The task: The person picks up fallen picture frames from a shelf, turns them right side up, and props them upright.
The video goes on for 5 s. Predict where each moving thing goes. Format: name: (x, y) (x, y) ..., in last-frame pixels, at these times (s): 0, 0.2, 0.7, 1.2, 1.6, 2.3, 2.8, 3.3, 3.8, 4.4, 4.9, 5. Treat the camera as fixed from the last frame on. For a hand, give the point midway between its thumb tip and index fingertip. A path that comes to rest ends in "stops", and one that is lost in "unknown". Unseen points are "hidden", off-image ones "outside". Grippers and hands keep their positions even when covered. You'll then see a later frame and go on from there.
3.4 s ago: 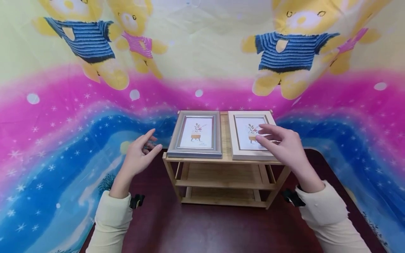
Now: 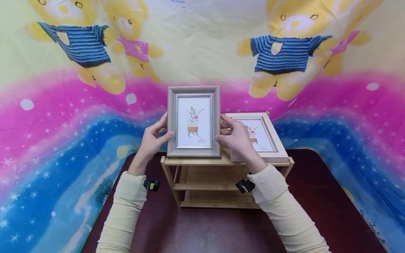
left hand: (172, 122) (171, 121) (170, 120) (168, 122) (168, 122) (168, 125) (171, 127) (167, 125) (173, 127) (176, 128) (183, 128) (184, 127)
right hand: (221, 125) (221, 125) (221, 125) (222, 116) (226, 87) (220, 79) (209, 80) (204, 85) (204, 84) (203, 78) (200, 82) (200, 84)

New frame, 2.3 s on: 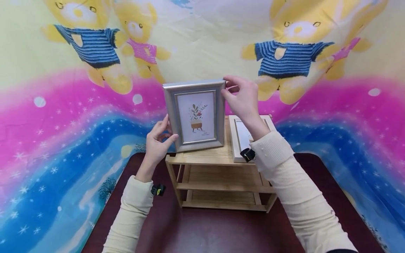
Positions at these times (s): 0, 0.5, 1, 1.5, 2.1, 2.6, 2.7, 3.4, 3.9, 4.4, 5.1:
left hand: (174, 125) (177, 126) (173, 125) (178, 126) (181, 128) (189, 127) (189, 127) (195, 127) stops
right hand: (225, 82) (214, 82) (209, 87) (209, 86) (209, 80) (206, 84) (205, 86) (204, 96) stops

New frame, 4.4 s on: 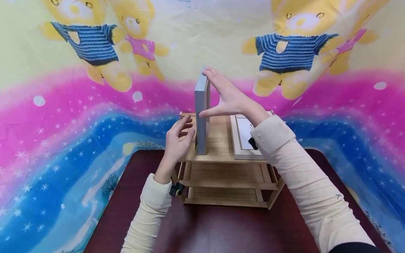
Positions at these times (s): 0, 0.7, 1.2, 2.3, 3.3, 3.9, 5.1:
left hand: (194, 122) (197, 123) (189, 124) (186, 125) (184, 123) (181, 123) (198, 126)
right hand: (203, 91) (201, 91) (193, 93) (189, 97) (187, 96) unknown

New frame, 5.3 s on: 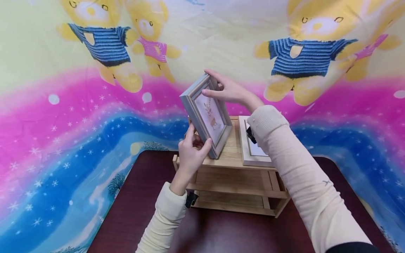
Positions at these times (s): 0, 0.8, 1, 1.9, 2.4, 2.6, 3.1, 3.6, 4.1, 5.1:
left hand: (206, 129) (201, 127) (198, 126) (188, 124) (187, 121) (186, 121) (182, 121) (180, 122) (179, 124) (197, 143)
right hand: (206, 80) (214, 82) (215, 82) (226, 83) (232, 85) (232, 86) (232, 90) (232, 94) (230, 94) (278, 127)

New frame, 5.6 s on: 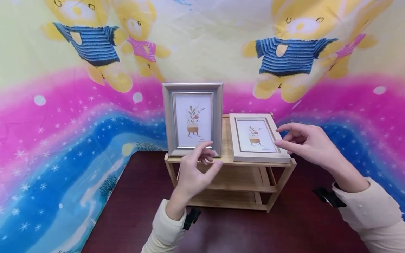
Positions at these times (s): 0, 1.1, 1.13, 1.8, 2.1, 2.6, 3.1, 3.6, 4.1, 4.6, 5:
cream picture frame: (257, 136) (257, 136) (257, 136) (257, 136) (258, 133) (260, 128) (262, 123) (264, 119) (266, 118) stops
left hand: (219, 153) (251, 144) (251, 143) (249, 144) (249, 144) (250, 143) (251, 142) (251, 140) (249, 130) (243, 118) (243, 119)
right hand: (279, 138) (280, 126) (279, 126) (276, 127) (278, 124) (282, 117) (286, 111) (290, 108) (293, 107) stops

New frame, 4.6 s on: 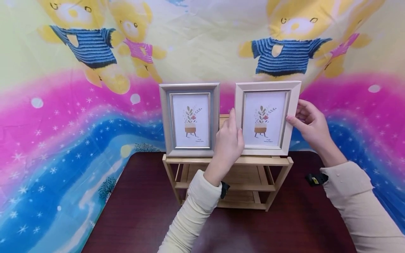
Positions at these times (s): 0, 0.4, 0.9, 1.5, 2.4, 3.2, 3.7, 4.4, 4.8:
left hand: (240, 118) (239, 119) (245, 121) (252, 129) (259, 134) (259, 133) (259, 134) (263, 135) (265, 136)
right hand: (291, 108) (291, 106) (289, 102) (286, 101) (279, 98) (288, 85) (282, 89) (279, 94) (272, 98)

